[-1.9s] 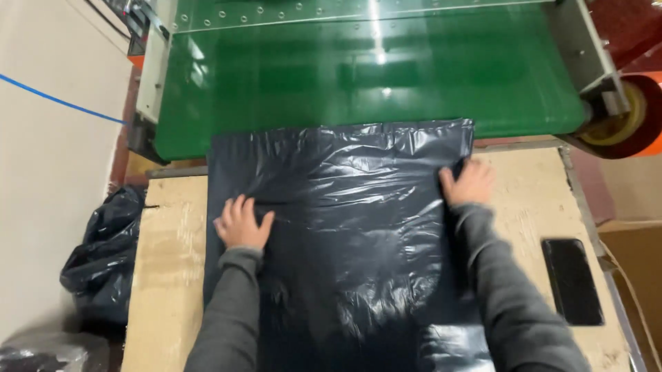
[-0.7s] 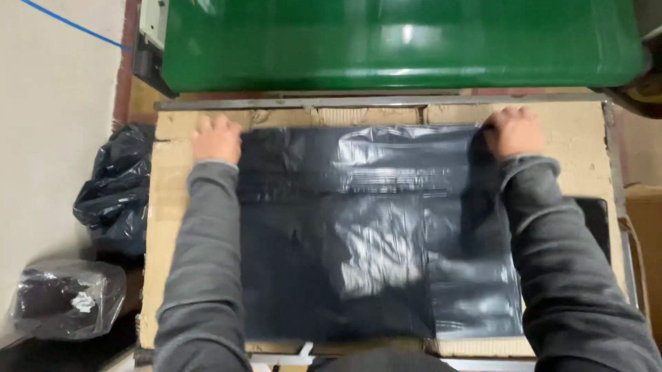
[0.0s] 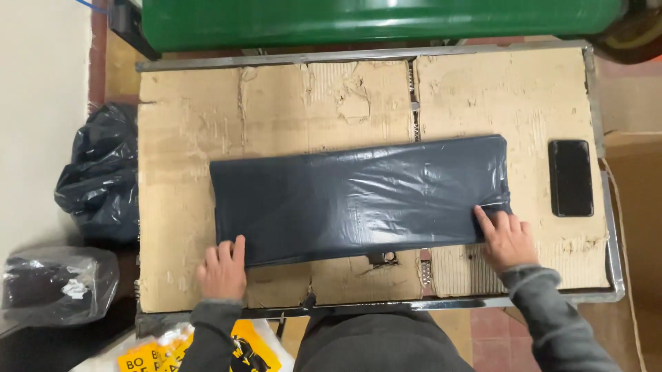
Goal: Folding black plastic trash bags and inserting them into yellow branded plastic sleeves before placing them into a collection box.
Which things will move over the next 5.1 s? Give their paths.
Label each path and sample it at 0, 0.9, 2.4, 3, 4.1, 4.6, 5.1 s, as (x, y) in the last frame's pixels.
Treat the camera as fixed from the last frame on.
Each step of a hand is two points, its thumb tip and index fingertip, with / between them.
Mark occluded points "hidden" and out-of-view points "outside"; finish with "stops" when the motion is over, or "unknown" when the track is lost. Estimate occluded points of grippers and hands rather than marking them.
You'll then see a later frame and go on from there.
black trash bag stack: (360, 202) (357, 174) (380, 223) (414, 230) (378, 238) (308, 235) (325, 227)
yellow printed plastic sleeve: (222, 353) (222, 353) outside (126, 334) (267, 137) (283, 117) (284, 129)
left hand: (239, 260)/(241, 243) (261, 242)/(256, 235) (166, 360)/(165, 363) (149, 308)/(148, 301) (267, 199)/(262, 193) (243, 167)/(241, 162) (254, 177)/(248, 179)
right hand: (479, 239)/(474, 206) (318, 242)/(318, 203) (416, 212)/(421, 202) (461, 243)/(462, 235) (434, 235)/(430, 225) (353, 291)/(348, 286) (263, 223)/(256, 193)

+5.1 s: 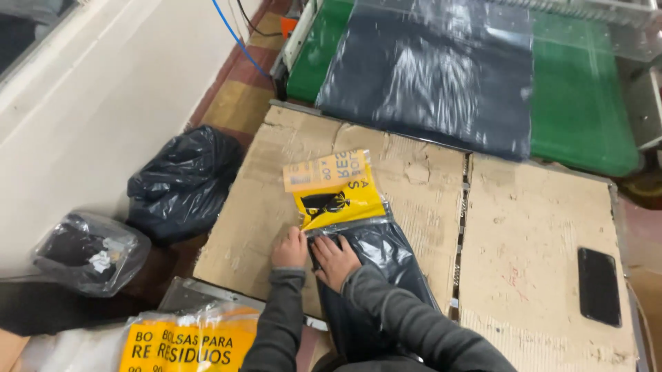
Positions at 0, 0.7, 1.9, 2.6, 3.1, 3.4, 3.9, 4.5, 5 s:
black trash bag stack: (372, 279) (367, 266) (355, 264) (365, 294) (417, 326) (425, 333) (456, 350) (454, 366) (453, 360)
yellow printed plastic sleeve: (336, 194) (313, 208) (308, 207) (351, 230) (419, 250) (427, 258) (446, 278) (447, 291) (447, 285)
left hand: (303, 233)/(297, 234) (307, 228)/(300, 231) (298, 232)/(294, 233) (307, 259)/(307, 261) (362, 284)/(357, 283) (369, 283)/(370, 285) (397, 322)/(391, 320) (391, 330)/(388, 328) (395, 332)/(392, 330)
right hand: (316, 272)/(313, 245) (396, 202)/(400, 200) (383, 199)/(390, 198) (408, 231)/(409, 231) (467, 308)/(471, 298) (485, 293)/(480, 294) (506, 323)/(512, 315) (509, 341)/(511, 336) (507, 332)/(506, 324)

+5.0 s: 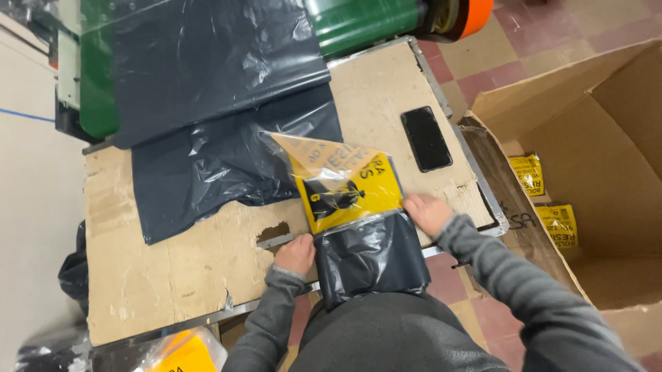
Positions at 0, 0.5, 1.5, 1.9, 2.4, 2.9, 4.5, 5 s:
black trash bag stack: (367, 251) (359, 253) (524, 320) (636, 327) (493, 306) outside hidden hidden
yellow printed plastic sleeve: (346, 188) (343, 195) (568, 288) (535, 353) (537, 280) outside hidden hidden
black trash bag stack: (222, 109) (222, 109) (222, 109) (222, 109) (222, 109) (222, 109) (222, 109) (221, 46)
left hand: (313, 244)/(309, 243) (304, 253)/(303, 253) (418, 208)/(413, 221) (546, 204)/(521, 228) (533, 270)/(504, 269) (290, 273)/(292, 269) unknown
right hand: (411, 212)/(408, 204) (409, 211)/(410, 210) outside outside (459, 291)/(501, 247) (654, 246)/outside unknown

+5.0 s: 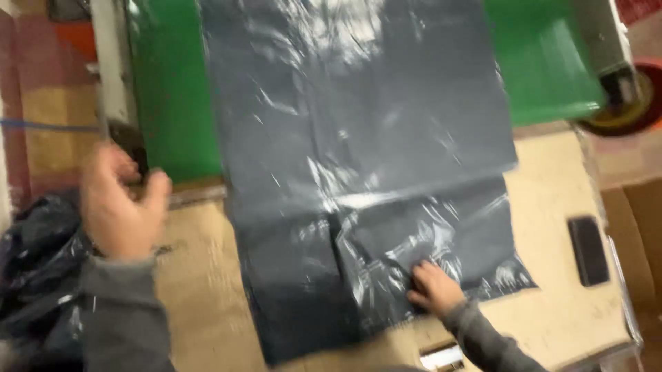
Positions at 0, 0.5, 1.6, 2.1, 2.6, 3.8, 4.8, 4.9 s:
black trash bag stack: (367, 181) (356, 218) outside outside outside outside outside outside
black trash bag stack: hidden hidden hidden hidden (459, 223) (389, 308) (366, 330) (379, 331)
left hand: (165, 177)/(123, 153) outside/(259, 358) outside unknown
right hand: (414, 298)/(419, 281) (456, 242)/(474, 241) outside outside outside (487, 301)/(497, 293) (490, 278)/(479, 278) (499, 285)/(487, 283)

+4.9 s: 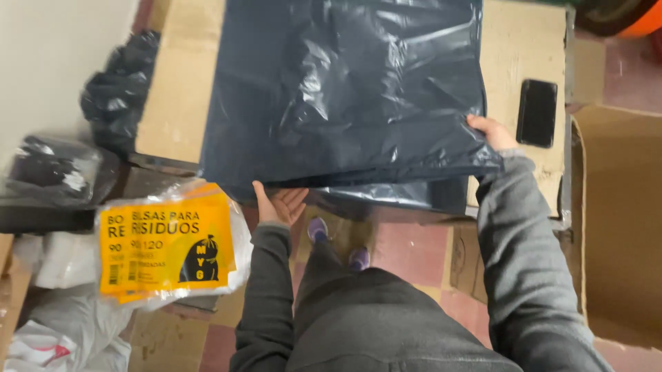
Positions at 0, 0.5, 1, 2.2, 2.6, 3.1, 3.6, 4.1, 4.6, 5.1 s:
black trash bag stack: (346, 91) (372, 131) (477, 61) (480, 63) (487, 68) (478, 49) (452, 58) (461, 31) (474, 57) (445, 88)
left hand: (253, 180)/(293, 185) (207, 202)/(171, 191) outside (292, 173)/(283, 169) (306, 147)/(289, 140) (374, 111)/(352, 76) (383, 20)/outside (465, 17)/(462, 6) (390, 12)/(413, 28) (269, 4)/(291, 19)
right hand: (471, 116)/(463, 119) (594, 228)/(609, 194) outside (559, 236)/(567, 237) (559, 214)/(579, 204) (491, 118)/(511, 88) outside outside (595, 30)/(598, 12) (595, 60)/(578, 48)

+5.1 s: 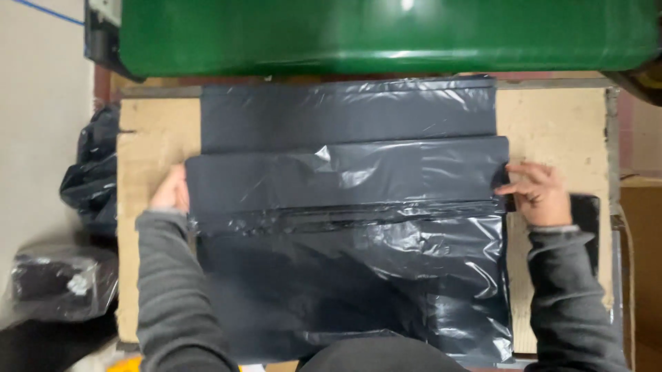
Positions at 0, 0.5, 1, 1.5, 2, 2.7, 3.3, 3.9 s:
black trash bag stack: (350, 248) (345, 215) (334, 194) (336, 248) (341, 246) (381, 240) (409, 248) (425, 251)
left hand: (167, 163)/(198, 163) (222, 126)/(220, 116) (195, 145)/(189, 135) (205, 240)/(204, 239) (232, 293)/(239, 278) (292, 253)/(260, 215) (346, 305)/(341, 297) (352, 241)/(342, 239)
right hand: (521, 193)/(498, 182) (467, 124)/(473, 117) (505, 154)/(505, 144) (490, 249)/(486, 241) (458, 303)/(447, 264) (463, 243)/(492, 218) (357, 310)/(353, 286) (410, 317)/(397, 315)

